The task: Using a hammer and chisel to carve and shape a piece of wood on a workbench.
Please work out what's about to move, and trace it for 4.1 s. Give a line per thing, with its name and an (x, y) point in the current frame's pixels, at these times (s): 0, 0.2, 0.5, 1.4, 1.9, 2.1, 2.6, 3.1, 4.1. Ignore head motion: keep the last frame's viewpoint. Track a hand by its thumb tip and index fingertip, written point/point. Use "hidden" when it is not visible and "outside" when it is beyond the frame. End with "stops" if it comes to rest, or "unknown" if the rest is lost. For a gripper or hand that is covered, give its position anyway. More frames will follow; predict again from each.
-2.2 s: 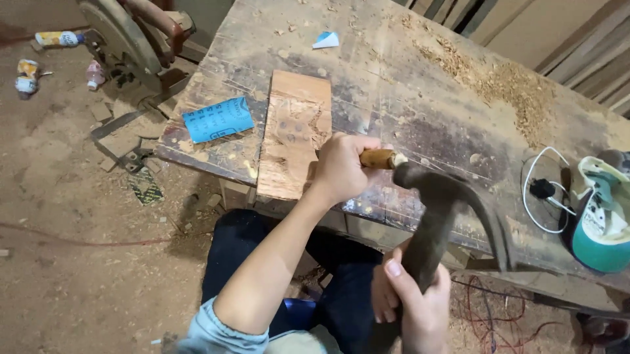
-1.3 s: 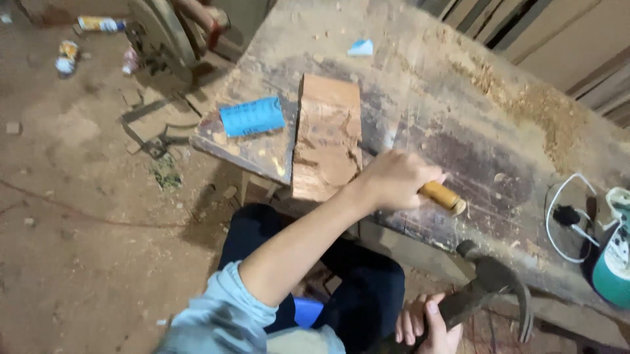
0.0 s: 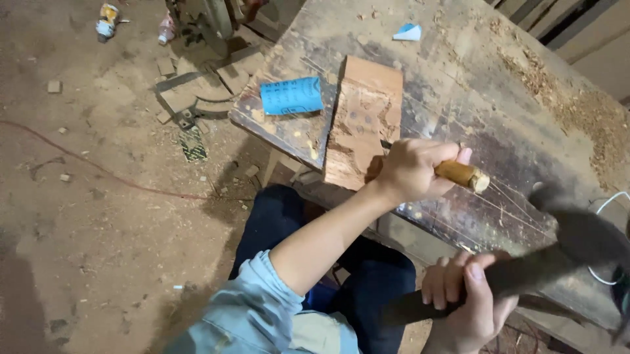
claw hammer with dark handle: (527, 272) (505, 257) (505, 256) (501, 277) (507, 282) (485, 261) (492, 265) (504, 270) (485, 240)
chisel with wooden handle: (438, 167) (437, 164) (436, 162) (436, 163) (444, 168) (443, 164) (439, 161) (441, 162) (438, 152)
left hand: (463, 161)/(450, 168) (463, 156)/(448, 169) (458, 159)/(446, 170) (460, 164)/(448, 170) (461, 167)/(455, 171) (461, 163)/(455, 168) (457, 164)/(446, 169) (453, 162)/(452, 163) (463, 150)/(451, 155)
right hand: (467, 261)/(462, 272) (457, 261)/(454, 269) (450, 257)/(450, 265) (442, 276)/(440, 278) (456, 277)/(452, 290) (446, 266)/(440, 267) (439, 262)/(434, 275) (457, 261)/(453, 267) (445, 248)/(441, 259)

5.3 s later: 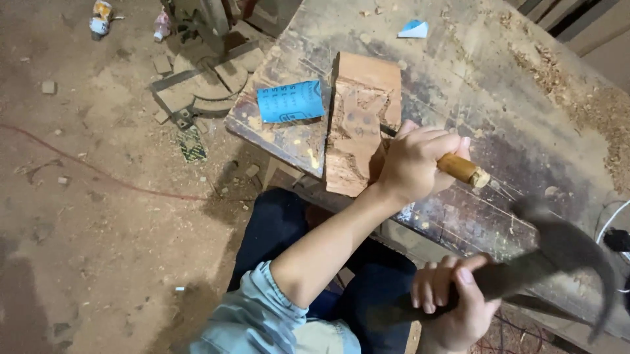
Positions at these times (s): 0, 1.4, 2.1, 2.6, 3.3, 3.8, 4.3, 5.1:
claw hammer with dark handle: (512, 275) (492, 279) (491, 274) (515, 293) (485, 270) (476, 265) (481, 263) (493, 268)
right hand: (458, 270)/(453, 275) (441, 275)/(436, 284) (441, 273)/(437, 283) (454, 282)/(448, 296) (437, 273)/(433, 289) (432, 269)/(428, 282) (435, 261)/(430, 269) (447, 260)/(441, 268)

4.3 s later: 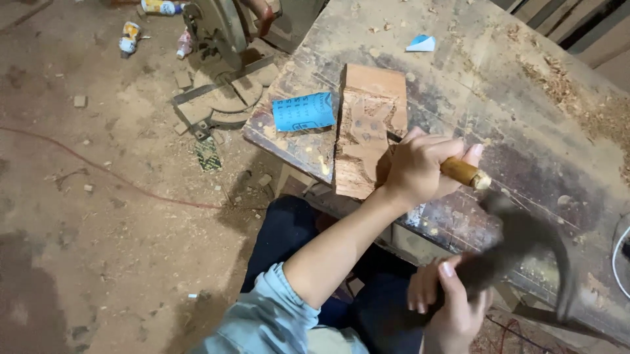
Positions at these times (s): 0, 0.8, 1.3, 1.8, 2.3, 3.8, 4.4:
claw hammer with dark handle: (487, 265) (499, 270) (509, 294) (515, 297) (490, 269) (492, 291) (529, 321)
right hand: (442, 264)/(437, 271) (454, 262)/(449, 271) (447, 272)/(442, 295) (453, 280)/(449, 291) (449, 270)/(441, 284) (444, 276)/(451, 301) (460, 281)/(453, 312)

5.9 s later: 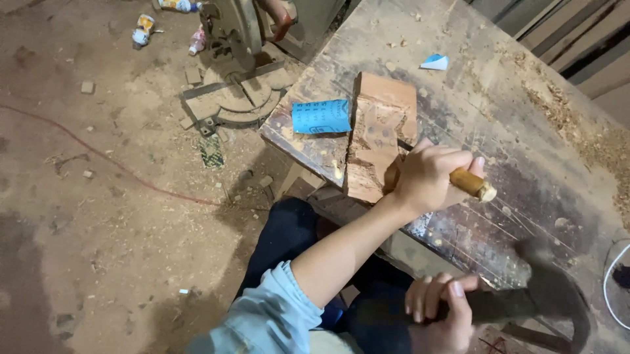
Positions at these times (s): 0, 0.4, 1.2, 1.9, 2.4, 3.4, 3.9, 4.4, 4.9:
claw hammer with dark handle: (500, 305) (489, 282) (439, 345) (411, 322) (410, 320) (414, 326) (414, 331) stops
chisel with wooden handle: (452, 174) (457, 173) (461, 206) (455, 209) (456, 209) (455, 210) stops
left hand: (479, 163)/(462, 181) (484, 164)/(464, 182) (472, 209)/(466, 215) (445, 206)/(446, 214) (443, 202)/(446, 216) (443, 203)/(447, 215) (443, 207)/(446, 213) (442, 212)/(446, 217) (442, 212)/(444, 218)
right hand: (450, 278)/(442, 300) (446, 281)/(441, 291) (452, 321)/(448, 333) (423, 297)/(420, 309) (423, 296)/(420, 307) (427, 304)/(424, 314) (430, 309)/(426, 319) stops

